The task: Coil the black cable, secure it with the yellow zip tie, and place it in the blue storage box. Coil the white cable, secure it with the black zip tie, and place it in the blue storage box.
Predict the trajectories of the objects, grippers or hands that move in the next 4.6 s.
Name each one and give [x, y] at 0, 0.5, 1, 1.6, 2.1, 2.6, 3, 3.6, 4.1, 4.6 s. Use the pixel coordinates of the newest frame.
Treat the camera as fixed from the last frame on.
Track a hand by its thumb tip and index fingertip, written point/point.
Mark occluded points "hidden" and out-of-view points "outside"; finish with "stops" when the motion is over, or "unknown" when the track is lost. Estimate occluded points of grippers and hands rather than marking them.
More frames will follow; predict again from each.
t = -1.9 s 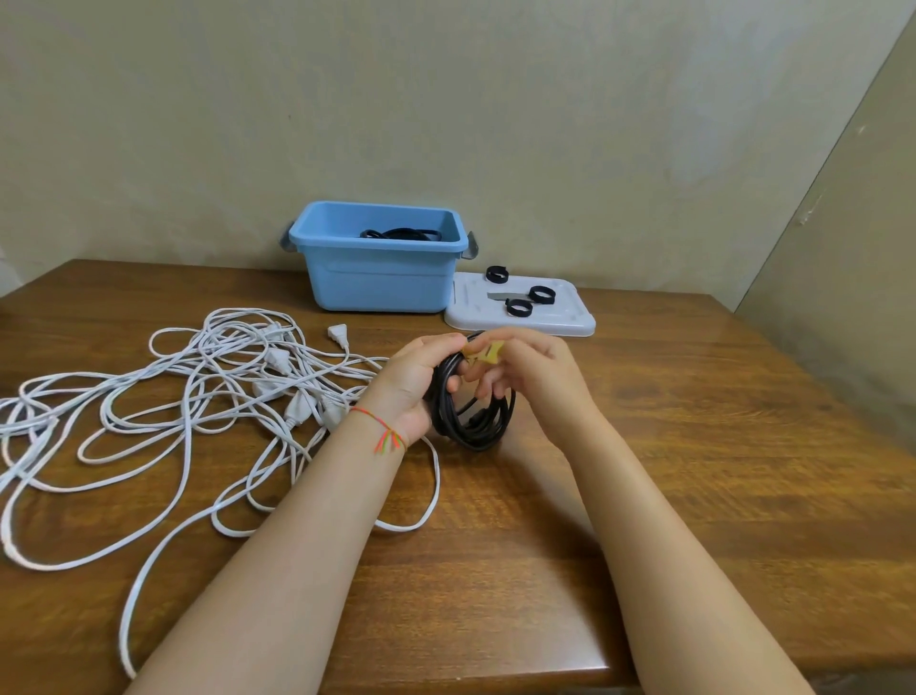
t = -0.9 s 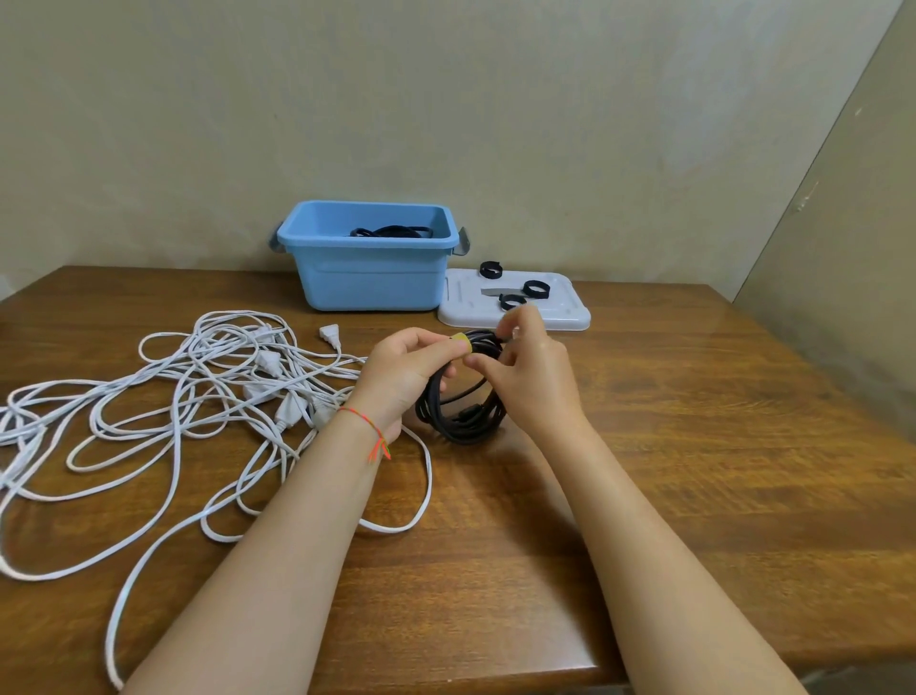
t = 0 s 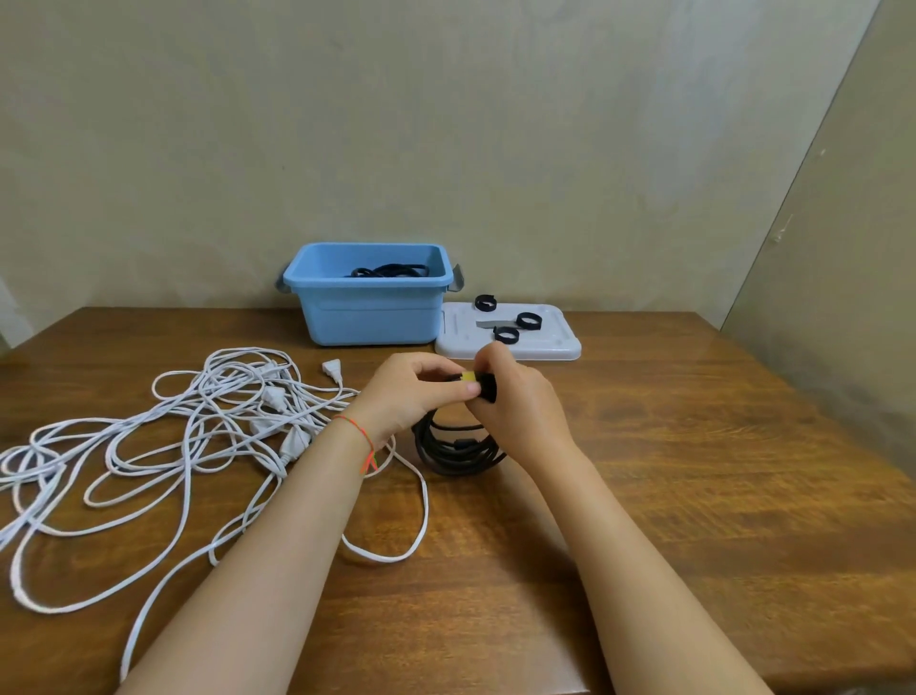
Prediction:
black coiled cable: [459, 433] [442, 387] [388, 230] [399, 275] [386, 272] stops
yellow cable tie: [468, 377] [441, 289] [422, 224] hidden hidden hidden hidden hidden hidden hidden
white power cable: [312, 401] [312, 401] [312, 401] [312, 401] [312, 401] [359, 428] [445, 388] [464, 387] [458, 368] [531, 413]
left hand: [478, 385]/[476, 378] [448, 321]/[440, 321] [325, 260]/[317, 242] [381, 266]/[361, 297] [361, 331]/[360, 347] [364, 361]/[363, 349] [389, 387]/[384, 405] [404, 386]/[407, 399] [401, 406]/[394, 396] [418, 414]/[409, 406]
right hand: [465, 387]/[478, 367] [447, 336]/[450, 334] [409, 230]/[417, 238] [422, 263]/[424, 276] [380, 374]/[404, 383] [367, 387]/[354, 375] [587, 385]/[583, 387] [584, 390]/[566, 389] [538, 348]/[533, 355] [424, 421]/[409, 405]

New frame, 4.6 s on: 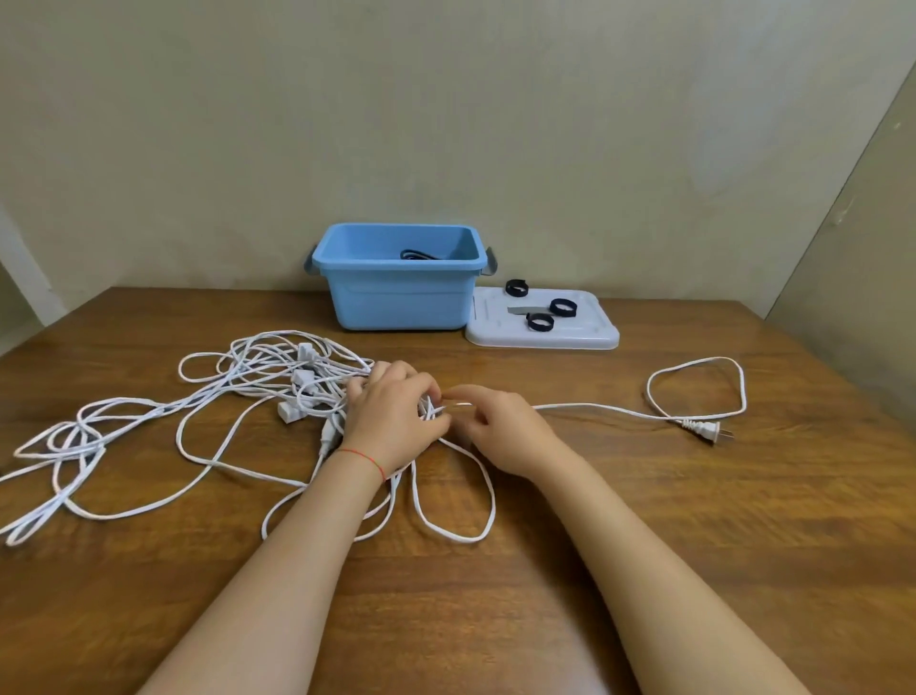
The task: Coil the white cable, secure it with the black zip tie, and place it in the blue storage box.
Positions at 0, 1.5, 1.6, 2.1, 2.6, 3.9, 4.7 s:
white power cable: [572, 406] [559, 346] [567, 350] [616, 414] [608, 398] [649, 413] [690, 416]
left hand: [452, 403]/[442, 395] [404, 364]/[405, 373] [392, 359]/[394, 368] [440, 381]/[441, 390] [444, 398]/[456, 396] [490, 363]/[478, 374] [475, 356]/[464, 382]
right hand: [458, 411]/[443, 394] [493, 396]/[467, 394] [519, 386]/[512, 401] [479, 394]/[480, 399] [494, 404]/[481, 353] [518, 376]/[505, 365] [614, 374]/[606, 357]

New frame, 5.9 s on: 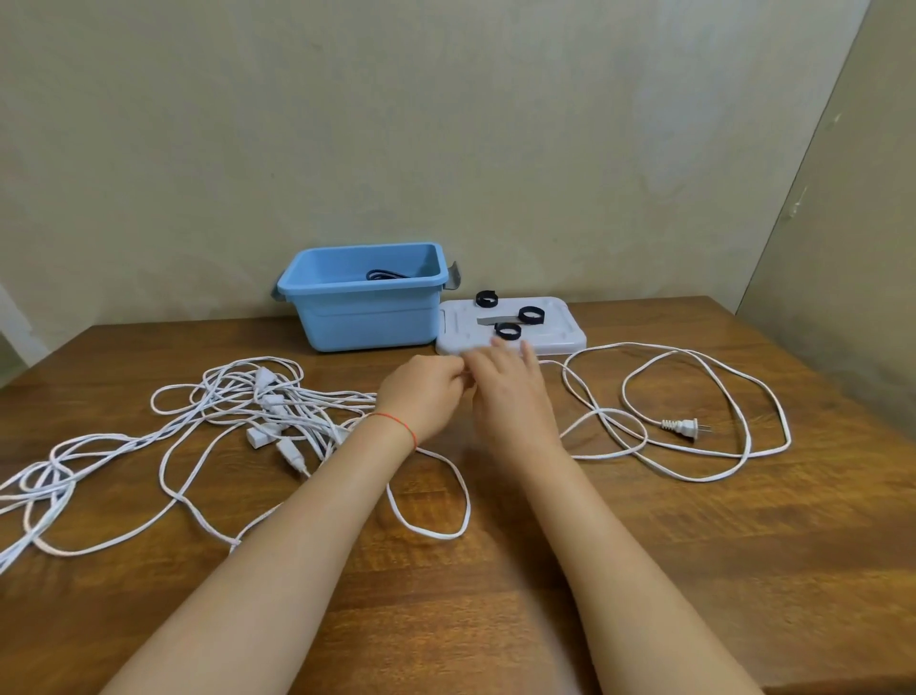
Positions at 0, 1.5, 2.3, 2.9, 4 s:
white power cable: [637, 416] [633, 407] [610, 409] [600, 411] [600, 407]
left hand: [465, 369]/[461, 389] [428, 341]/[457, 348] [438, 377]/[453, 391] [442, 376]/[466, 386] [360, 359]/[386, 356]
right hand: [492, 385]/[475, 354] [479, 382]/[478, 377] [448, 413]/[444, 400] [472, 366]/[456, 386] [505, 392]/[516, 396]

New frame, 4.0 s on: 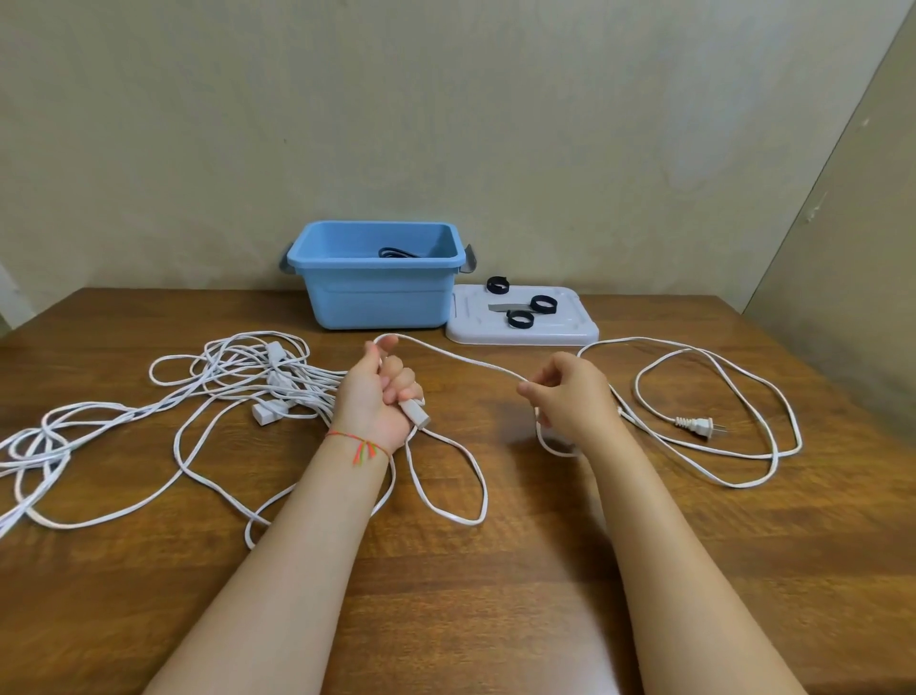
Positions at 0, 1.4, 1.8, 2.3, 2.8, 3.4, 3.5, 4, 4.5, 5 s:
white power cable: [623, 401] [613, 402] [497, 425] [502, 416] [496, 381] [483, 394] [486, 398] [472, 355] [467, 369] [467, 403]
left hand: [376, 339]/[404, 337] [471, 351]/[454, 385] [453, 350]/[458, 381] [457, 347]/[445, 374] [394, 326]/[407, 351] [460, 342]/[468, 383] [444, 337]/[455, 377] [391, 330]/[395, 357] [461, 327]/[466, 356] [455, 346]/[433, 385]
right hand: [523, 380]/[535, 385] [478, 362]/[481, 388] [493, 378]/[485, 393] [497, 342]/[506, 390] [518, 387]/[512, 390] [512, 394]/[507, 383] [519, 406]/[516, 398] [541, 348]/[524, 356] [506, 370]/[492, 376] [475, 370]/[477, 357]

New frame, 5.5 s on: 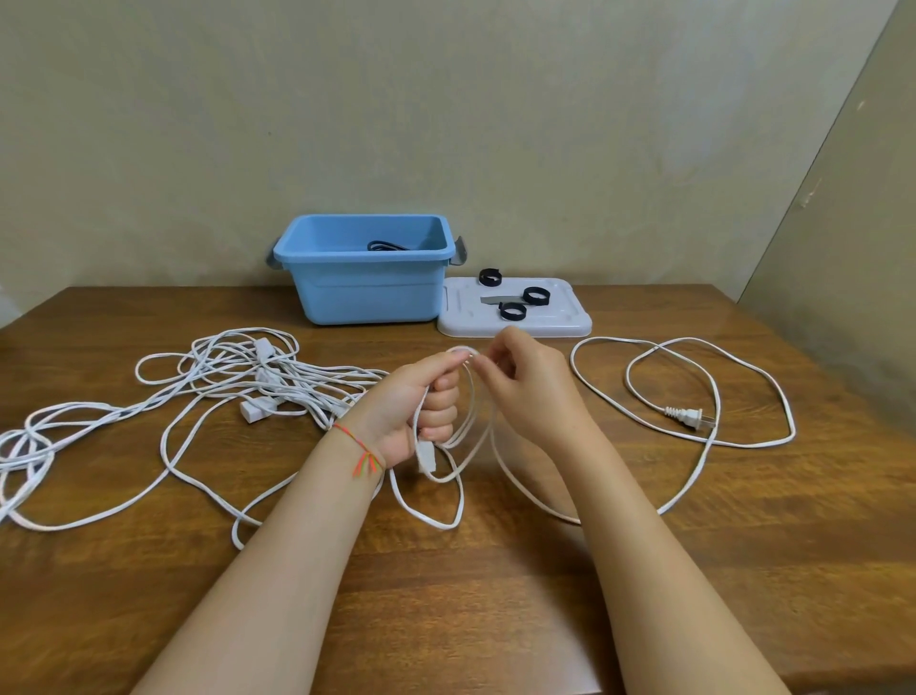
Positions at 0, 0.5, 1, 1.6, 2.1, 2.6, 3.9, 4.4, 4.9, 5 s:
white power cable: [465, 408] [468, 401] [448, 367] [468, 394] [460, 397] [398, 363] [471, 395] [478, 394] [492, 399] [495, 399]
left hand: [465, 354]/[438, 385] [449, 342]/[424, 384] [386, 317]/[394, 366] [448, 339]/[413, 383] [444, 344]/[455, 374] [352, 318]/[376, 343] [458, 332]/[439, 383] [460, 340]/[472, 371] [477, 351]/[481, 382] [477, 347]/[471, 378]
right hand: [477, 355]/[489, 364] [490, 351]/[499, 357] [461, 366]/[450, 397] [477, 325]/[466, 342] [474, 363]/[474, 373] [504, 396]/[502, 394] [479, 334]/[472, 368] [481, 336]/[473, 360] [504, 333]/[521, 369] [507, 328]/[514, 369]

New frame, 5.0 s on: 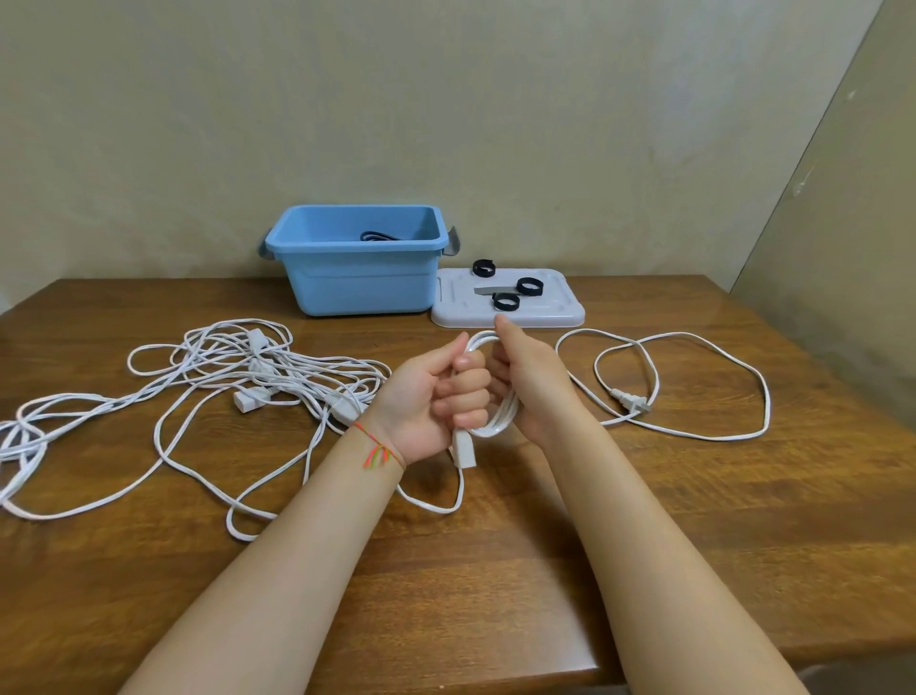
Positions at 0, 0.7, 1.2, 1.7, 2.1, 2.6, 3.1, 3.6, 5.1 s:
white power cable: [487, 387] [414, 287] [454, 328] [475, 316] [419, 293] [432, 281] [448, 342] [446, 305] [418, 308]
left hand: [469, 335]/[463, 366] [383, 240]/[414, 266] [460, 285]/[459, 319] [450, 260]/[447, 294] [378, 260]/[392, 281] [418, 253]/[440, 284] [468, 294]/[469, 324] [410, 271]/[410, 295] [382, 275]/[400, 290]
right hand: [499, 316]/[506, 357] [488, 337]/[482, 339] [483, 303]/[459, 294] [482, 264]/[485, 269] [497, 296]/[512, 308] [457, 324]/[427, 325] [460, 311]/[498, 309] [495, 301]/[490, 317] [499, 319]/[505, 329]

